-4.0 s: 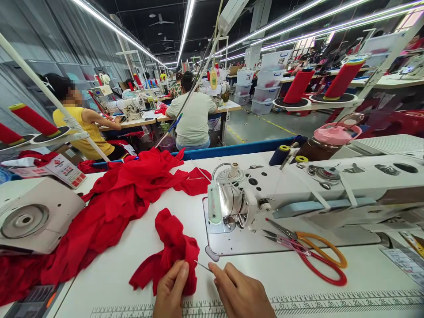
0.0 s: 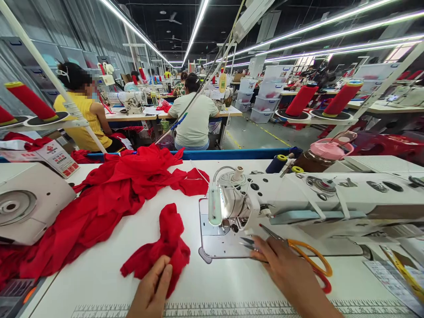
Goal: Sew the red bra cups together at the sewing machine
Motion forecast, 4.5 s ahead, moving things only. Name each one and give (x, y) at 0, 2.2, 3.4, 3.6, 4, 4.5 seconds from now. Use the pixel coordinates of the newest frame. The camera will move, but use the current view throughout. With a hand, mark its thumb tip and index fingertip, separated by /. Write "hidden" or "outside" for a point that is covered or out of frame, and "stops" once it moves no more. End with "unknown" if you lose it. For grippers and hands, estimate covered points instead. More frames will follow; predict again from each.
red lace bra: (163, 253) (190, 268) (208, 258) (208, 255) (207, 253) (206, 252)
pink thread snips: (255, 246) (305, 254) hidden hidden hidden hidden
right hand: (258, 248)/(253, 237) (230, 301)/(214, 282) (222, 272)/(211, 272) (225, 264)/(214, 267) (221, 278)/(213, 265) (232, 288)/(213, 263)

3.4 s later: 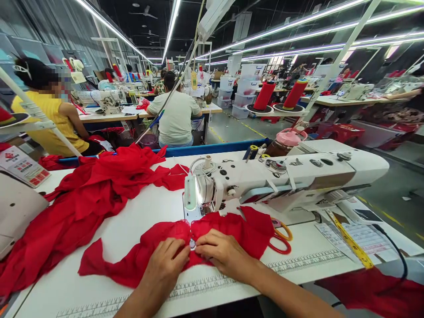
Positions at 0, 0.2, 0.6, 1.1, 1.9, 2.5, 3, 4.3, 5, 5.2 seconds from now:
red lace bra: (191, 243) (191, 240) (191, 239) (190, 238) (192, 239) (193, 240) (194, 238) (203, 243) stops
left hand: (186, 253)/(192, 249) (183, 253)/(190, 245) (184, 256)/(191, 248) (183, 271)/(192, 248) (184, 272)/(191, 249) (177, 269)/(191, 250) (197, 247)/(209, 246) (209, 244)/(201, 253) stops
right hand: (204, 252)/(194, 254) (206, 245)/(197, 249) (203, 258)/(196, 248) (213, 264)/(197, 246) (214, 265)/(197, 245) (215, 265)/(197, 245) (221, 266)/(210, 242) (213, 256)/(219, 276) (213, 253)/(216, 272) (214, 253)/(216, 272)

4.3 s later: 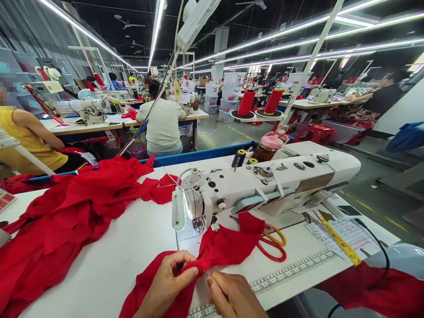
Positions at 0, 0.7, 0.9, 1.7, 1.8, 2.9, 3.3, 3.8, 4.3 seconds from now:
pink thread snips: hidden hidden hidden hidden hidden (272, 223) (259, 251) (216, 275) (226, 273)
thin metal pick: (206, 273) (206, 270) (206, 270) hidden hidden hidden hidden (231, 305) hidden
left hand: (202, 266)/(195, 276) (202, 265)/(196, 276) (201, 266)/(196, 277) (205, 275)/(198, 283) (203, 271)/(197, 282) stops
right hand: (207, 279)/(216, 301) (208, 274)/(213, 296) (208, 274)/(212, 297) (215, 265)/(214, 275) (230, 251)/(230, 259) (285, 228)/(281, 225) (268, 264)/(257, 254) (222, 283)/(221, 270) (228, 283)/(229, 282)

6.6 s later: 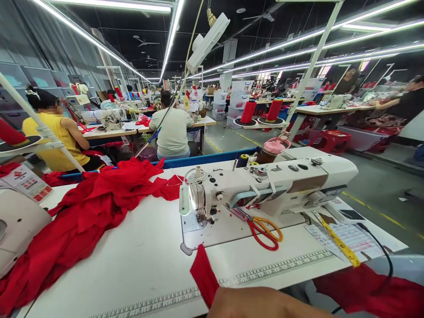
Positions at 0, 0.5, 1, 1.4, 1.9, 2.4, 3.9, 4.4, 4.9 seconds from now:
red lace bra: hidden (204, 278) (195, 253) (197, 253) (196, 250) (197, 247) stops
thin metal pick: hidden hidden (244, 283) (229, 270) (215, 258) hidden hidden (207, 246) (205, 245)

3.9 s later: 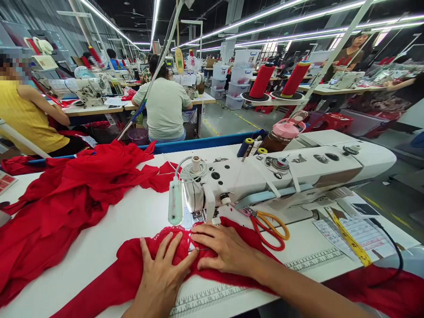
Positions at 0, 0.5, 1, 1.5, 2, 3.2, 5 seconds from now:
red lace bra: (190, 249) (190, 250) (191, 247) (191, 247) (191, 249) (191, 251) (167, 290)
left hand: (173, 261)/(195, 249) (184, 253)/(194, 249) (186, 258)/(187, 235) (186, 258)/(186, 235) (185, 259)/(186, 235) (185, 268)/(186, 236) (167, 280)/(182, 279)
right hand: (198, 271)/(190, 239) (198, 276)/(190, 238) (202, 273)/(191, 236) (201, 272)/(190, 235) (201, 271)/(191, 234) (205, 273)/(191, 235) (199, 279)/(188, 278)

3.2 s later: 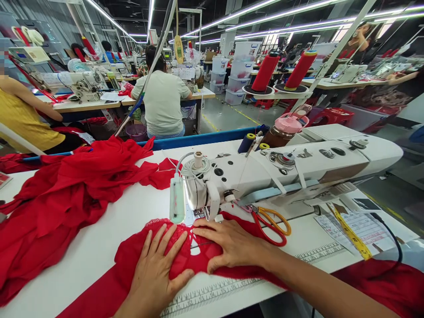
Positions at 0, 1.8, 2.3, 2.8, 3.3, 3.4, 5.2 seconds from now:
red lace bra: (192, 247) (169, 289) (168, 288) (84, 235) (141, 242) (140, 242) (151, 218)
thin metal pick: (201, 246) hidden hidden hidden (198, 250) (200, 256) hidden
left hand: (187, 264)/(187, 233) (169, 278)/(184, 277) unknown
right hand: (207, 269)/(192, 232) (202, 277)/(191, 276) (211, 283)/(194, 279) (139, 225)/(133, 226) (203, 236)/(189, 237) (201, 239)/(189, 239) (215, 231)/(198, 219)

